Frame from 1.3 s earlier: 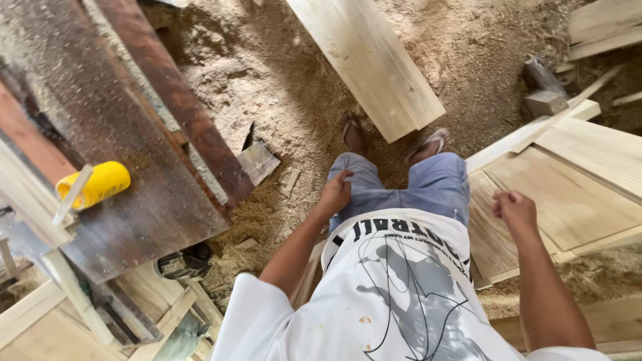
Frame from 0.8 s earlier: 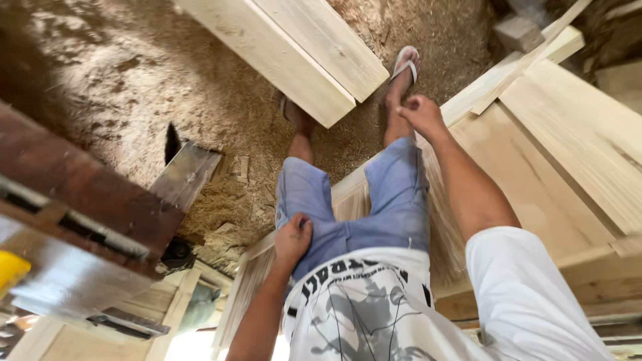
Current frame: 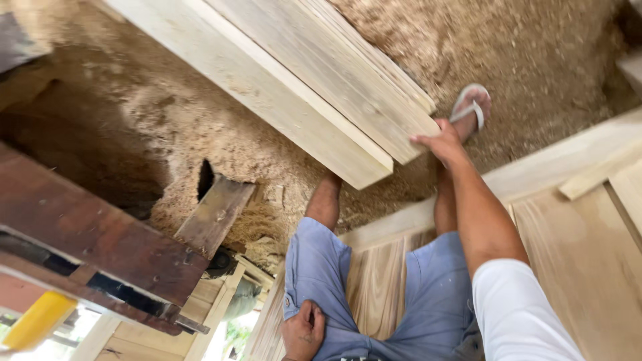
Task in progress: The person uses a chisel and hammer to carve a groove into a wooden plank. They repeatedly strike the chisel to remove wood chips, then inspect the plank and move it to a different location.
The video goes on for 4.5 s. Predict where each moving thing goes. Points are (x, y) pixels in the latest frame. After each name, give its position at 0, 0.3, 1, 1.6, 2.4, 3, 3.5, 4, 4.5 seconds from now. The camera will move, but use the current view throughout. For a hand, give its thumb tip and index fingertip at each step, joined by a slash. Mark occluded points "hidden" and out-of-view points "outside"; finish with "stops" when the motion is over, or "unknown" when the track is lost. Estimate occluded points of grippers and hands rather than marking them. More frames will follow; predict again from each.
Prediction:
long pale wooden plank with groove and mortise: (316, 60) (292, 58) (214, 53) (162, 142) outside outside outside outside (182, 332)
left hand: (318, 308)/(316, 313) (322, 307)/(317, 311) (325, 131)/(353, 126) (342, 187)/(364, 194) outside outside outside outside outside
right hand: (413, 141)/(431, 125) (421, 159)/(440, 140) (420, 218)/(441, 206) (404, 347)/(424, 351) outside outside (180, 310)/(194, 306) (171, 279)/(186, 282) (143, 317)/(157, 318)

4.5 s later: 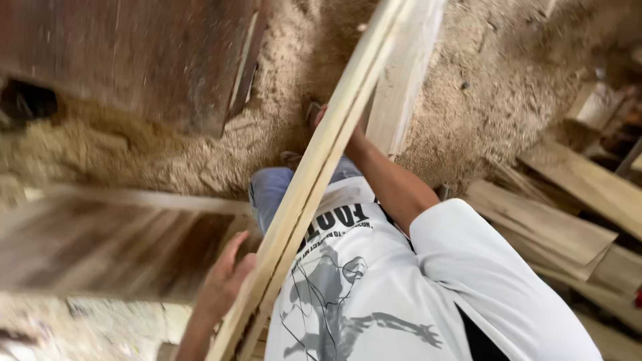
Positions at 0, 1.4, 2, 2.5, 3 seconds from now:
long pale wooden plank with groove and mortise: (331, 142) (269, 190) (147, 199) (135, 161) (108, 154)
left hand: (260, 259)/(250, 237) (135, 301)/(130, 286) outside outside outside
right hand: (343, 109)/(325, 117) (332, 104)/(320, 107) (288, 131)/(268, 134) (195, 153)/(199, 150) (142, 129)/(165, 140)

